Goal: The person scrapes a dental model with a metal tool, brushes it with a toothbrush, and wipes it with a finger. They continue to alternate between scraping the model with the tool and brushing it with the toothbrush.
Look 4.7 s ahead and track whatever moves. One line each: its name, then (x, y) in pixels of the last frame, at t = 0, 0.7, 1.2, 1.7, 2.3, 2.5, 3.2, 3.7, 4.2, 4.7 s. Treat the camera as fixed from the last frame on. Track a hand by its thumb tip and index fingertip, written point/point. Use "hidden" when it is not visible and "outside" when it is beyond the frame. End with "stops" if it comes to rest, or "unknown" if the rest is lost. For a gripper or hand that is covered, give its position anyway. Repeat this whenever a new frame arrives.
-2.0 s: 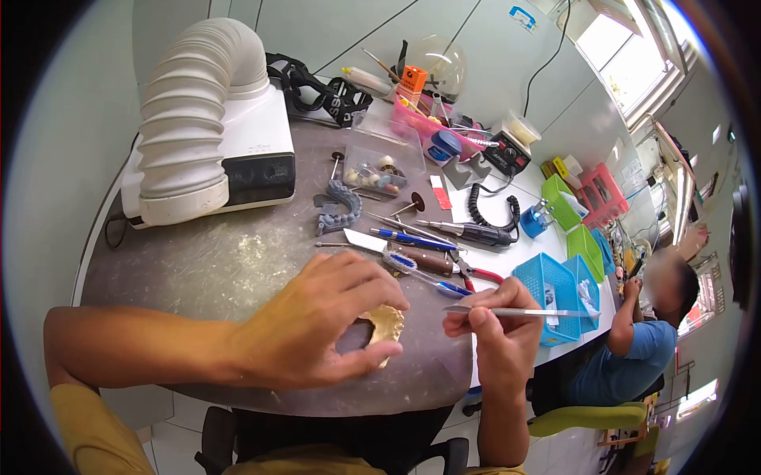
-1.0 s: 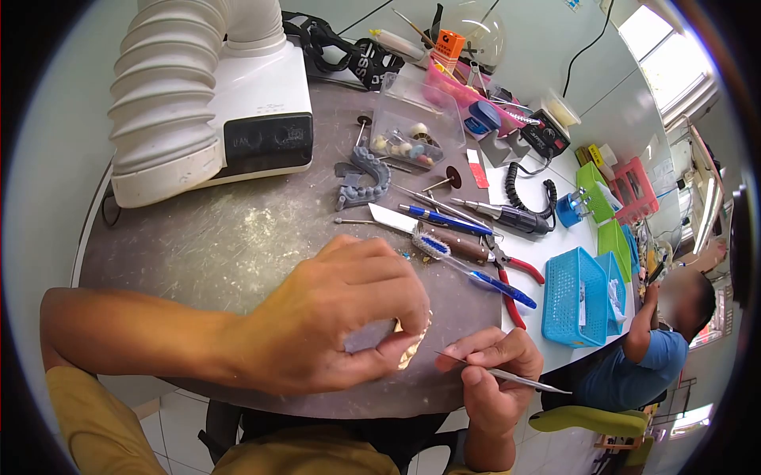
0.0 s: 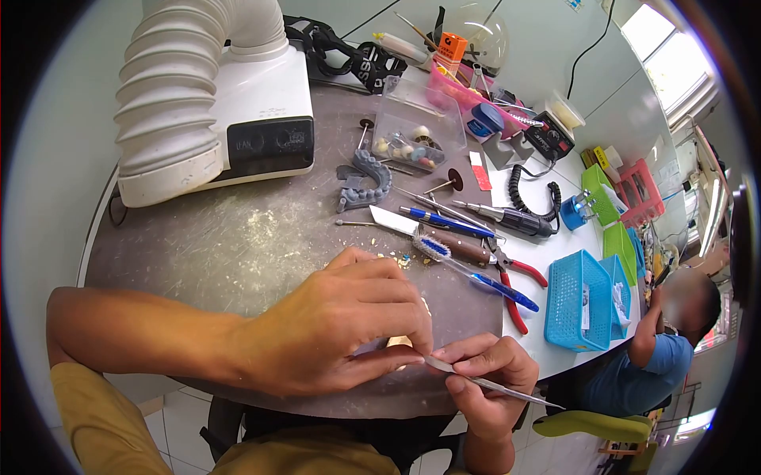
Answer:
metal carving tool: (496, 386) (502, 383) (491, 379) (477, 395) (481, 402) (476, 404) (459, 404) stops
left hand: (406, 362)/(421, 352) (403, 352)/(422, 333) (393, 373)/(426, 295) (394, 373)/(428, 294) (394, 374)/(429, 296) (393, 371)/(431, 297) (385, 367)/(433, 297) (382, 369)/(431, 300) unknown
right hand: (441, 377)/(456, 368) (453, 376)/(467, 364) (438, 360)/(449, 343) (424, 365)/(442, 354) (418, 366)/(445, 360) (417, 367)/(443, 359) (414, 369)/(436, 358) (413, 370)/(436, 362) stops

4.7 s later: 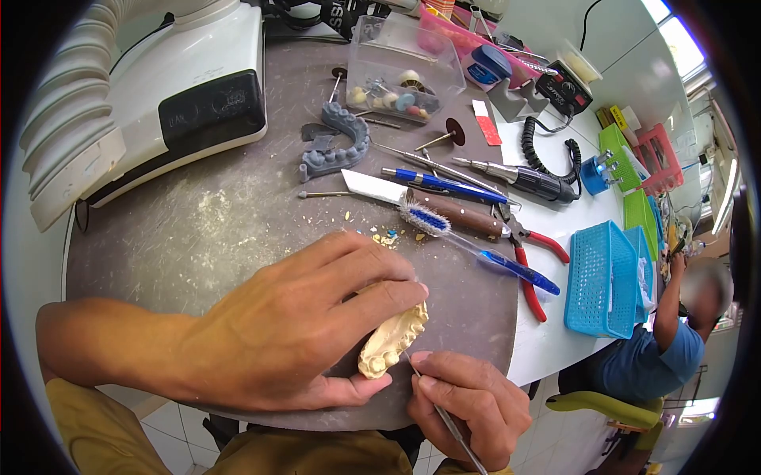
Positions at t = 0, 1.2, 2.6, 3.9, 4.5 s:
metal carving tool: (452, 425) (455, 424) (445, 421) (444, 425) (434, 430)
right hand: (406, 375)/(424, 371) (410, 380)/(433, 378) (408, 379)/(421, 370) (411, 382)/(419, 375) (410, 376)/(409, 381)

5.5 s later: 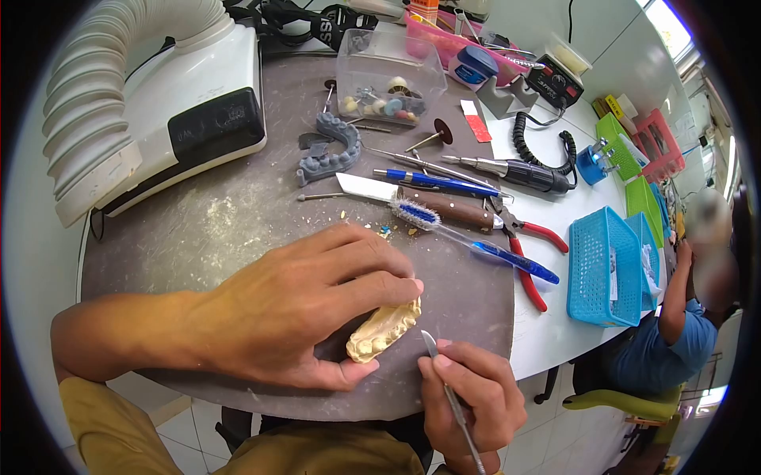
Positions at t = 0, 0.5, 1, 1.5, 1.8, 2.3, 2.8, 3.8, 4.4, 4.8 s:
yellow plaster dental model: (385, 327) (385, 325) (386, 326) (378, 332) (374, 346) stops
metal carving tool: (457, 407) outside outside (493, 469) (465, 443) (452, 426) (442, 417) (438, 416) (420, 421) (418, 428)
left hand: (354, 352)/(417, 290) (350, 353)/(422, 291) (350, 353)/(422, 292) (343, 350)/(423, 290) (343, 362)/(426, 302) stops
right hand: (415, 360)/(431, 349) outside outside (553, 472)/(407, 449) (412, 396)/(440, 384) (395, 388)/(405, 372) (396, 385)/(414, 374) (393, 385)/(411, 376) (395, 388)/(395, 380) (401, 384)/(395, 378)

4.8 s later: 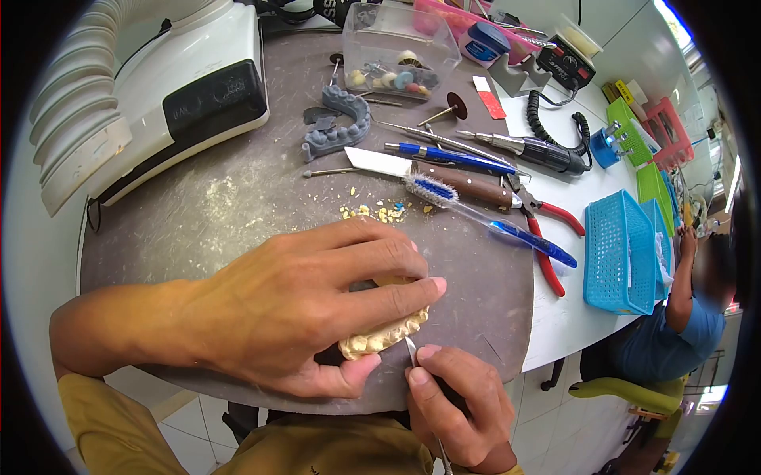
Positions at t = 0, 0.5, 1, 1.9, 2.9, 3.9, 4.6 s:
right hand: (416, 374)/(410, 368) (413, 369)/(405, 368) (407, 372)/(411, 373) (398, 378)/(406, 366) (407, 380)/(402, 375) stops

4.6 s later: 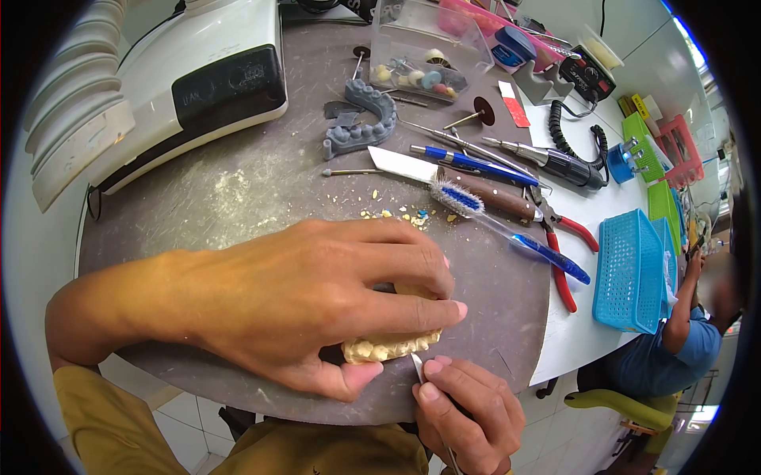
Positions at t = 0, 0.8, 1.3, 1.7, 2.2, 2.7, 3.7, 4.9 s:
left hand: (360, 350)/(462, 313) (365, 356)/(464, 314) (370, 354)/(445, 309) (370, 353)/(444, 310) (371, 351)/(442, 311) (376, 347)/(443, 312) (372, 345)/(450, 315) (366, 343)/(445, 319)
right hand: (420, 391)/(420, 388) (422, 382)/(435, 377) (418, 380)/(443, 378) (415, 380)/(437, 373) (420, 387)/(445, 383) (422, 385)/(444, 383) (420, 382)/(433, 378) (420, 389)/(424, 385)

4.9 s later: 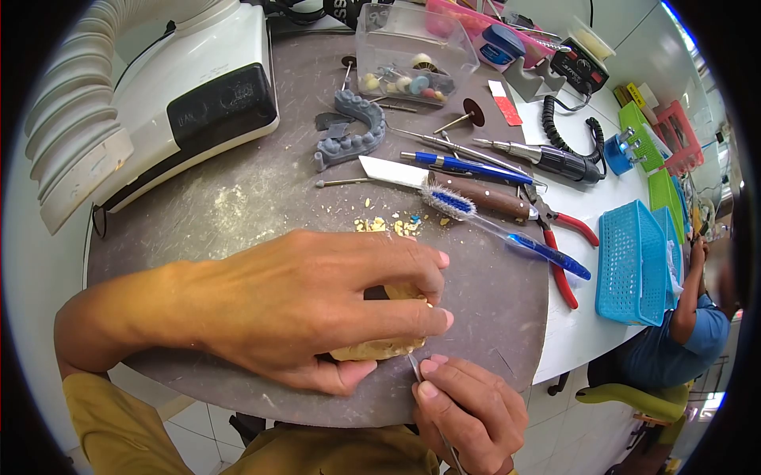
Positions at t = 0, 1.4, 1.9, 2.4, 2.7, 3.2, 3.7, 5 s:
yellow plaster dental model: (380, 347) (385, 339) (394, 348) (394, 355) (395, 354) (395, 357) (392, 368) (394, 370)
metal carving tool: (439, 427) (568, 405) (582, 374) (561, 429) (534, 443) (563, 330) (538, 425) (506, 421)
blue and clear toothbrush: (508, 235) (508, 235) (571, 247) (494, 355) (468, 367) (520, 252) (502, 268) (502, 268)
left hand: (364, 347)/(440, 322) (377, 369)/(454, 303) (395, 395)/(420, 316) (392, 385)/(424, 330) (389, 386)/(418, 324) (389, 399)/(407, 323) (391, 412)/(449, 313) (387, 418)/(432, 326)
right hand: (418, 391)/(420, 387) (563, 305)/(573, 285) (591, 273)/(579, 263) (530, 364)/(533, 340) (512, 372)/(518, 350) (550, 254)/(556, 238) (478, 400)/(528, 363) (422, 385)/(455, 375)

